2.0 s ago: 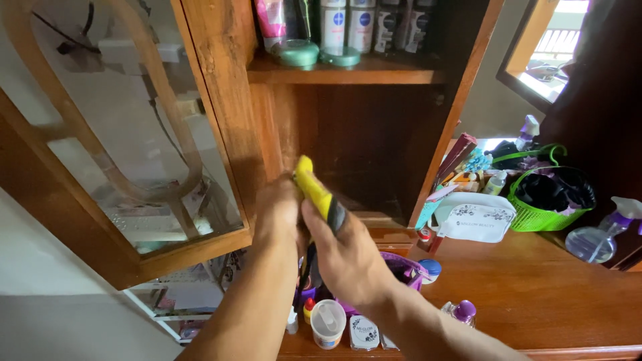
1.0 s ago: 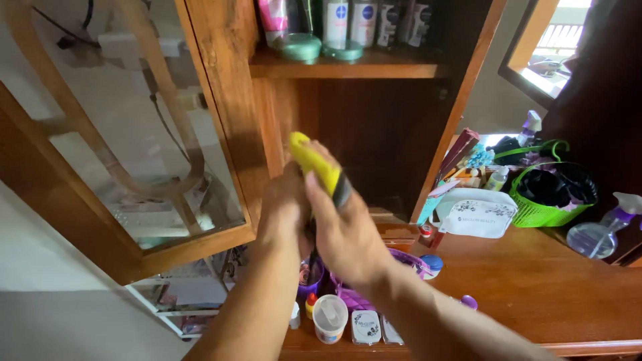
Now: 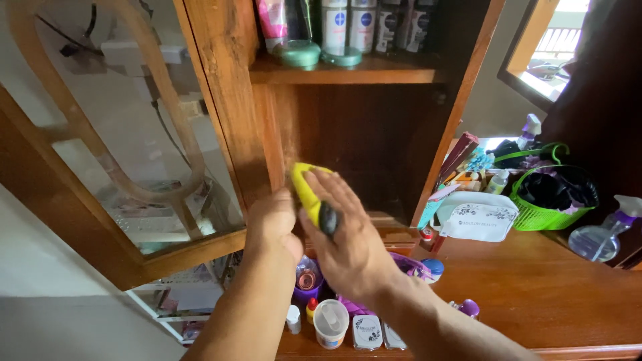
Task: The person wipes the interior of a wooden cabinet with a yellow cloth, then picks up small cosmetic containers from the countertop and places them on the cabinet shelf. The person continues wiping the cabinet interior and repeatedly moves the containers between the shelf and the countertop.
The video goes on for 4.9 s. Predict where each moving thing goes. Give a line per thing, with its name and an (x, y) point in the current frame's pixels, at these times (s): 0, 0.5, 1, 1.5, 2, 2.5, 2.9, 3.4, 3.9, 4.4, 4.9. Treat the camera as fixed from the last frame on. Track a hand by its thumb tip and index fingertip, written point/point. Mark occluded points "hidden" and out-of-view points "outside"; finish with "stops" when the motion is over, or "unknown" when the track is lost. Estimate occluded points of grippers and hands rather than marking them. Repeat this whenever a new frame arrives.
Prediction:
yellow and black cloth: (311, 195) (325, 198) (332, 201) (334, 204) (347, 219) (357, 212) (322, 204) (355, 179) (385, 135) (413, 82) (399, 67)
small clear plastic box: hidden hidden hidden hidden (321, 197) (305, 186) (310, 179) (318, 169) (358, 108) (385, 64) (389, 67)
left hand: (296, 176)/(301, 183) (303, 179)/(313, 182) (306, 181)/(311, 179) (307, 183)/(321, 183) (310, 182)/(312, 186) (287, 176)/(293, 181) (300, 182)/(307, 188) (305, 151)/(310, 159) (360, 106)/(360, 113) (385, 74)/(384, 78) (378, 77)/(371, 69)
right hand: (305, 215)/(306, 173) (322, 228)/(332, 178) (329, 219)/(332, 175) (335, 219)/(329, 180) (360, 183)/(336, 190) (373, 182)/(357, 184) (336, 226)/(317, 174) (339, 183)/(349, 149) (364, 135)/(383, 98) (398, 94)/(416, 59) (398, 91)/(404, 52)

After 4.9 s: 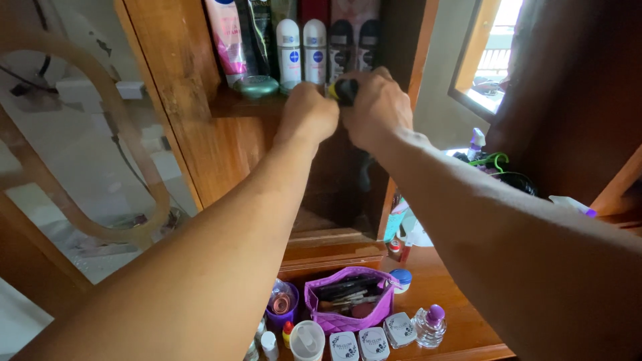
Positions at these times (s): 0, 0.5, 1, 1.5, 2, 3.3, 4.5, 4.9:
yellow and black cloth: (343, 92) (369, 94) (359, 108) (354, 109) (358, 111) (456, 231) (410, 230) (433, 227)
left hand: (327, 102)/(321, 96) (349, 123)/(331, 98) (351, 128)/(320, 87) (346, 128)/(314, 86) (348, 133)/(311, 92) (414, 245)/(406, 241) (408, 247)/(401, 239) (422, 246)/(417, 232)
right hand: (344, 113)/(345, 80) (362, 104)/(368, 77) (355, 120)/(351, 88) (345, 127)/(349, 90) (354, 123)/(354, 84) (452, 237)/(447, 219) (408, 232)/(408, 223) (419, 231)/(428, 222)

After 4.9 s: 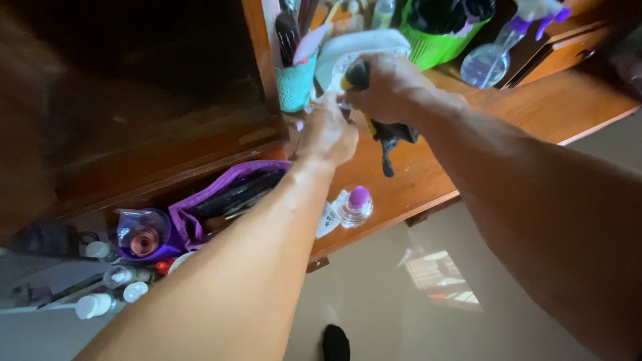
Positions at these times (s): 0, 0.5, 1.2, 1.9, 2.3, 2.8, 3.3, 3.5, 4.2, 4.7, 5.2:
yellow and black cloth: (361, 88) (336, 104) outside outside outside outside outside outside outside outside outside
slim red cosmetic box with white end: hidden (297, 118) outside outside outside outside outside outside outside outside hidden
left hand: (347, 120)/(341, 99) (301, 108)/(308, 103) outside outside outside outside outside outside outside outside outside
right hand: (340, 99)/(354, 81) (314, 80)/(313, 76) outside outside outside outside outside outside outside outside outside

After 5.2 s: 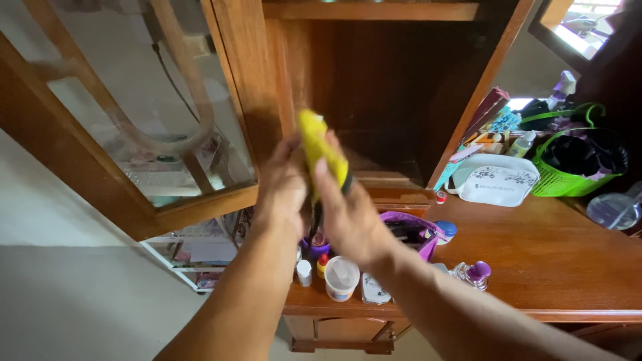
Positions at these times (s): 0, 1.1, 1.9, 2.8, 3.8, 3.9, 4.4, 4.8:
yellow and black cloth: (322, 150) (334, 139) (338, 205) (340, 147) (347, 144) (345, 143) (347, 149) (350, 157)
slim red cosmetic box with white end: hidden hidden (307, 148) hidden hidden hidden hidden (332, 154)
left hand: (303, 144)/(307, 132) (318, 140)/(330, 137) (296, 154)/(305, 156) (324, 154)/(331, 149) (329, 154)/(338, 148) (331, 154)/(340, 149) (330, 171)/(341, 158) (328, 163)/(333, 166)
right hand: (316, 170)/(316, 138) (335, 148)/(328, 124) (368, 228)/(345, 211) (337, 160)/(326, 146) (342, 158)/(341, 137) (341, 158)/(342, 134) (349, 150)/(342, 141) (358, 160)/(345, 185)

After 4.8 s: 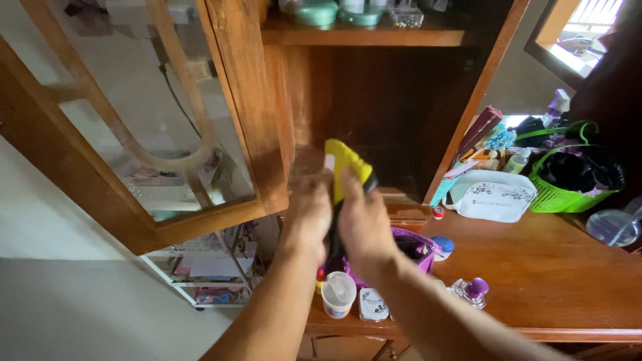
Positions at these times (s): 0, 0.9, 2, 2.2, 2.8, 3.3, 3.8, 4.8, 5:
yellow and black cloth: (347, 168) (355, 163) (364, 162) (385, 144) (357, 190) (368, 169) (386, 222) (352, 142) (337, 131)
slim red cosmetic box with white end: (329, 165) hidden hidden (349, 176) (331, 152) (322, 163) (314, 171) hidden hidden
left hand: (325, 174)/(331, 178) (332, 152)/(340, 155) (343, 169)/(352, 162) (342, 169)/(355, 172) (330, 161)/(337, 160) (339, 154)/(350, 149) (302, 162)/(317, 169) (326, 141)/(343, 149) (330, 142)/(342, 151)
right hand: (354, 171)/(342, 196) (352, 180)/(341, 155) (373, 168)/(368, 136) (396, 128)/(382, 139) (359, 213)/(341, 205) (375, 181)/(351, 179) (416, 222)/(393, 209) (362, 162)/(350, 151) (333, 122)/(331, 143)

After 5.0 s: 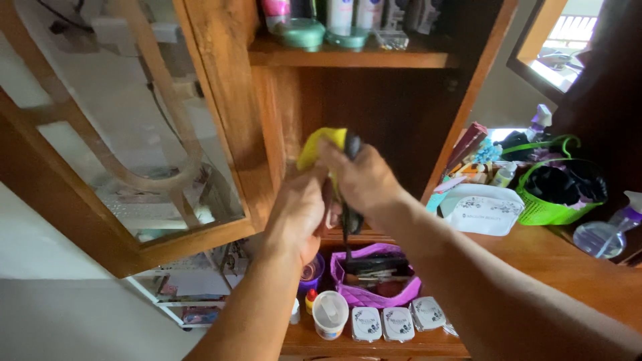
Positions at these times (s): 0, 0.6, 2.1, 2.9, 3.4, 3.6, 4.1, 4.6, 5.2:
yellow and black cloth: (327, 150) (318, 167) (296, 34) (275, 6) (288, 39) (288, 38) (302, 52) (327, 11) (295, 99)
slim red cosmetic box with white end: hidden (276, 121) outside outside outside outside outside stops
left hand: (320, 161)/(333, 170) (261, 117)/(290, 131) (260, 9)/outside (282, 45)/(252, 15) (287, 76)/(255, 37) (293, 72)/(258, 40) (300, 77)/(258, 41) (309, 53)/(279, 38) (272, 100)/(255, 81)
right hand: (322, 142)/(322, 162) (309, 176)/(306, 177) (269, 15)/(296, 5) (254, 23)/(287, 12) (269, 46)/(292, 32) (271, 51)/(292, 41) (282, 58)/(303, 44) outside outside

